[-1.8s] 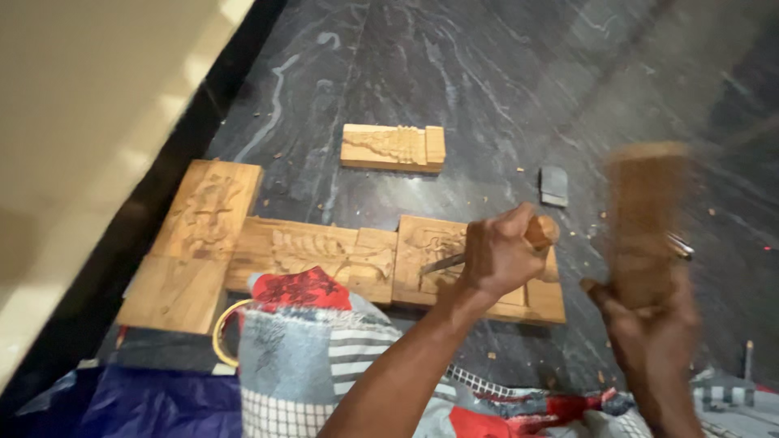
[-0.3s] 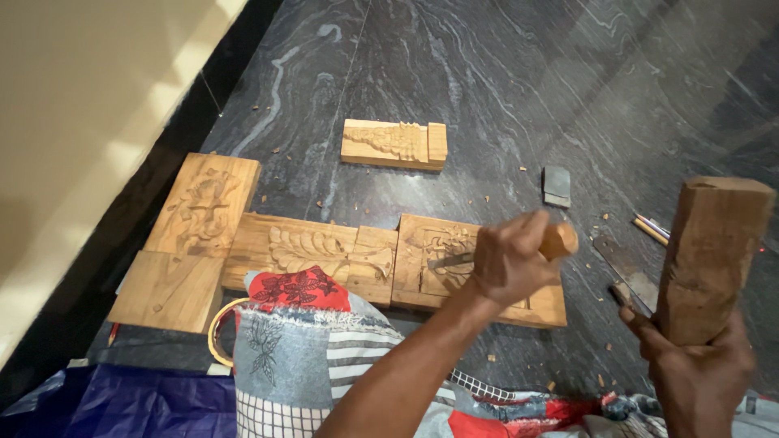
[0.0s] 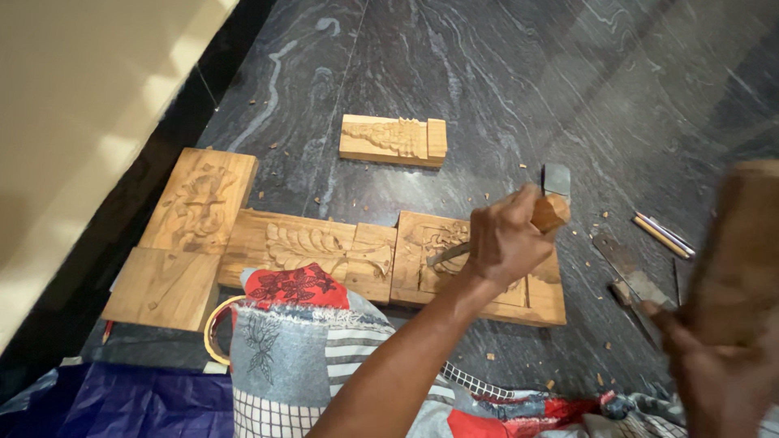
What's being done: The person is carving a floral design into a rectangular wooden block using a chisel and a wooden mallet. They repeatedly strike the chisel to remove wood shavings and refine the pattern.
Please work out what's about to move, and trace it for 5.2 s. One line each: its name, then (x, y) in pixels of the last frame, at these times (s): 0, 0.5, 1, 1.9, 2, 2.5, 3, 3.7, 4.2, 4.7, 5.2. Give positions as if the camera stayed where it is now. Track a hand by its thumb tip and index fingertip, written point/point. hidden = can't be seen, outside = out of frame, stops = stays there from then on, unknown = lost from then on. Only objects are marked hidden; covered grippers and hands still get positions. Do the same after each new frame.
wooden-handled chisel: (544, 215) (546, 222) (540, 224) (560, 233) (559, 231) (549, 217) (550, 217) (541, 214) (575, 243) (565, 236) (549, 203)
wooden block mallet: (738, 262) (748, 241) (594, 225) (704, 270) (703, 270) (718, 203) (645, 211) (650, 236) (726, 285) (710, 285) (760, 300)
left hand: (552, 211)/(539, 211) (548, 224)/(541, 218) (542, 215)/(536, 216) (561, 236)/(553, 227) (561, 231)/(554, 220) (558, 221)/(542, 208) (538, 220)/(545, 205) (546, 209)/(535, 205) (572, 236)/(566, 237) (566, 235)/(558, 228) (553, 201)/(543, 209)
right hand: (656, 312)/(702, 319) (663, 264)/(663, 276) (587, 293)/(626, 268) (630, 320)/(671, 318) (628, 326)/(673, 320) (725, 253)/(689, 253) (621, 274)/(651, 259) (606, 299)/(658, 274) (644, 338)/(689, 342) (635, 338)/(666, 344) (687, 292)/(696, 315)

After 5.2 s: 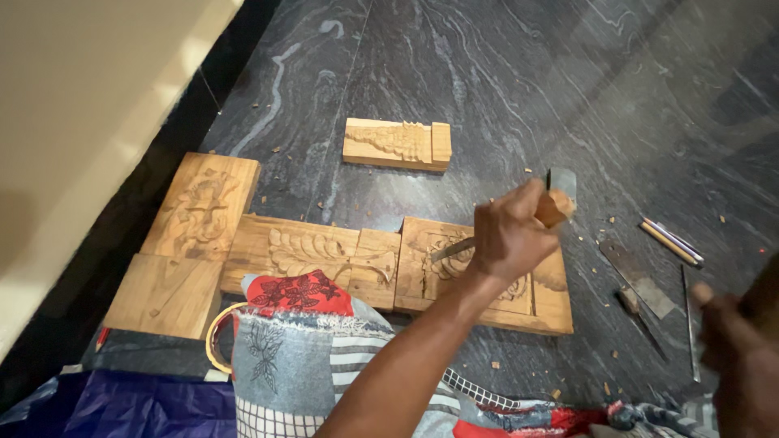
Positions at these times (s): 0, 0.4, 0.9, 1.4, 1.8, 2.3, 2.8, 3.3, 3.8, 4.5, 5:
wooden-handled chisel: (549, 209) (549, 213) (585, 213) (557, 228) (559, 223) (556, 214) (548, 210) (542, 209) (565, 220) (565, 217) (551, 198)
wooden block mallet: (762, 307) (755, 238) (729, 312) (715, 309) (698, 308) (713, 307) (601, 202) (702, 225) (694, 279) (691, 283) (680, 281)
left hand: (553, 207)/(543, 215) (543, 219)/(535, 215) (586, 208)/(572, 206) (557, 225)/(553, 223) (560, 223)/(552, 218) (559, 217)/(548, 203) (553, 208)/(546, 202) (549, 208)/(536, 201) (564, 220)/(557, 214) (566, 212)/(557, 212) (560, 200)/(551, 192)
right hand: (688, 299)/(698, 322) (667, 239)/(674, 250) (647, 350)/(697, 345) (642, 358)/(685, 344) (634, 360)/(673, 348) (649, 355)/(681, 339) (608, 276)/(643, 258) (622, 290)/(670, 269) (623, 332)/(653, 336) (619, 333)/(658, 326) (614, 339)/(648, 334)

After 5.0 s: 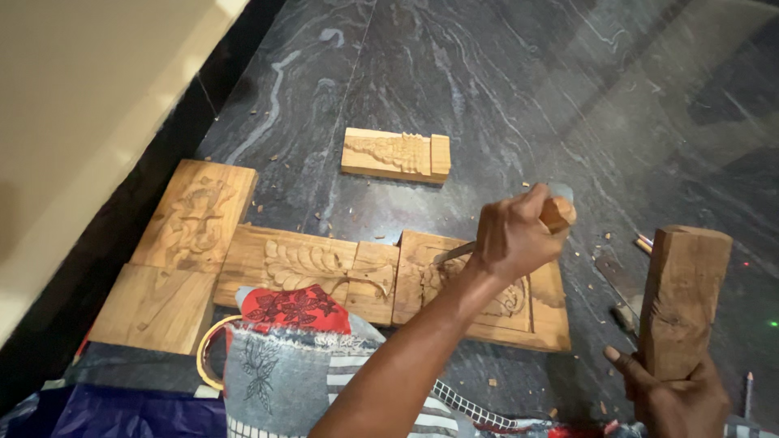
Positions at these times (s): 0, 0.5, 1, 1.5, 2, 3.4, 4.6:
wooden-handled chisel: (553, 215) (559, 220) (568, 234) (567, 230) (562, 231) (576, 236) (564, 213)
wooden block mallet: (683, 303) (685, 301) (752, 330) (753, 284) (639, 228) (708, 299) hidden
left hand: (562, 218)/(553, 210) (567, 223)/(559, 206) (556, 230)/(554, 231) (549, 232)/(554, 222) (553, 229)/(554, 227) (562, 232)/(565, 226) (561, 214)/(556, 206)
right hand: (615, 361)/(650, 356) (618, 354)/(656, 343) (675, 341)/(710, 345) (665, 290)/(711, 274) (612, 291)/(646, 260) (628, 347)/(656, 362) (641, 334)/(680, 328)

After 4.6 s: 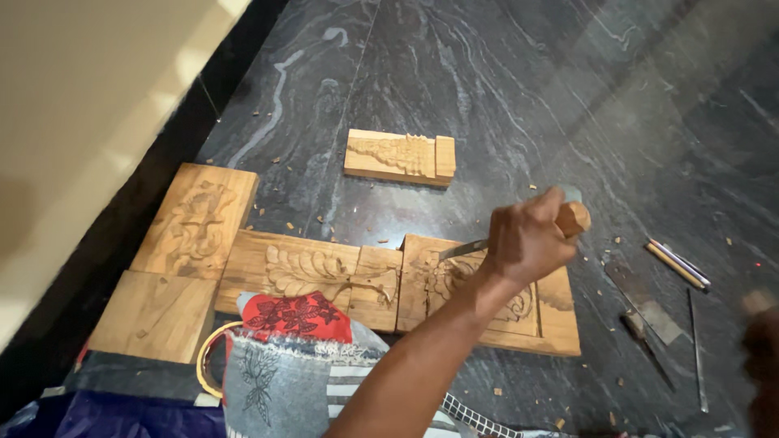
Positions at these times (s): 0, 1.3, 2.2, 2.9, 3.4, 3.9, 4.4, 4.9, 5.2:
wooden-handled chisel: (568, 220) (551, 218) (468, 198) (454, 176) (463, 182) (479, 193) (474, 183) stops
wooden block mallet: hidden (608, 218) (597, 298) (586, 304) (585, 305) (585, 304) (611, 298) (520, 141) (625, 67)
left hand: (565, 220)/(560, 213) (541, 223)/(542, 214) (497, 208)/(484, 188) (485, 181)/(479, 176) (491, 192)/(491, 185) (503, 205)/(501, 198) (497, 200)/(496, 192) stops
right hand: (648, 344)/(688, 337) (605, 280)/(642, 246) (558, 350)/(580, 333) (554, 358)/(586, 335) (553, 359)/(581, 334) (555, 359)/(586, 335) (578, 354)/(614, 336) (594, 170)/(615, 142) (632, 128)/(639, 132)

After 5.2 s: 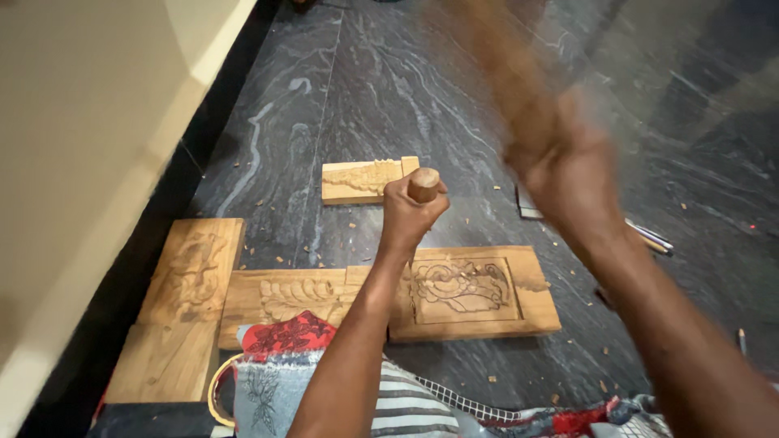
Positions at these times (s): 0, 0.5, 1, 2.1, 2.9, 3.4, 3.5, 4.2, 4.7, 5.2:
wooden-handled chisel: (422, 187) (416, 181) (423, 194) (414, 187) (400, 218) (462, 210) (425, 191) (421, 197) (432, 195) (433, 206)
wooden block mallet: (509, 71) (741, 176) (464, 148) (684, 117) (616, 244) (567, 277) (576, 281) (588, 281) (640, 248) (773, 61)
left hand: (445, 197)/(443, 192) (439, 189)/(438, 187) (443, 199)/(442, 195) (437, 195)/(438, 196) (388, 178)/(393, 180) (485, 201)/(483, 197) (458, 186)/(455, 184) (453, 193)/(443, 202) (455, 200)/(449, 206) (455, 209)/(448, 206)
right hand: (528, 118)/(533, 120) (643, 232)/(667, 241) (517, 204)/(533, 186) (585, 197)/(640, 164) (559, 321)/(596, 302) (538, 335)/(561, 313) (543, 335)/(570, 317) (549, 334)/(570, 324) (581, 310)/(614, 297) (601, 124)/(645, 119)

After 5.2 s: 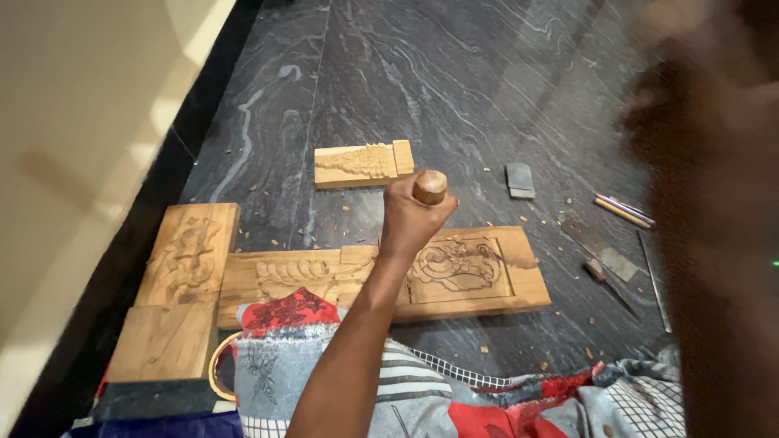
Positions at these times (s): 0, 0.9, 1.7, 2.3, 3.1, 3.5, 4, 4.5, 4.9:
wooden-handled chisel: (428, 190) (428, 181) (424, 192) (420, 208) (426, 222) (389, 196) (422, 218) (410, 189) (424, 223)
wooden block mallet: (749, 36) (726, 113) (759, 214) (561, 150) (492, 192) (676, 220) (677, 223) (738, 217) (739, 112)
left hand: (450, 193)/(443, 190) (448, 189)/(440, 188) (443, 191)/(435, 200) (443, 207)/(439, 210) (448, 217)/(442, 219) (422, 188)/(418, 196) (449, 218)/(442, 223) (433, 194)/(430, 193) (446, 224)/(438, 227)
right hand: (589, 102)/(631, 97) (624, 178)/(646, 211) (672, 205)/(677, 231) (535, 246)/(583, 213) (517, 268)/(549, 238) (586, 302)/(631, 275) (591, 309)/(639, 281) (629, 310)/(656, 305) (621, 173)/(644, 178)

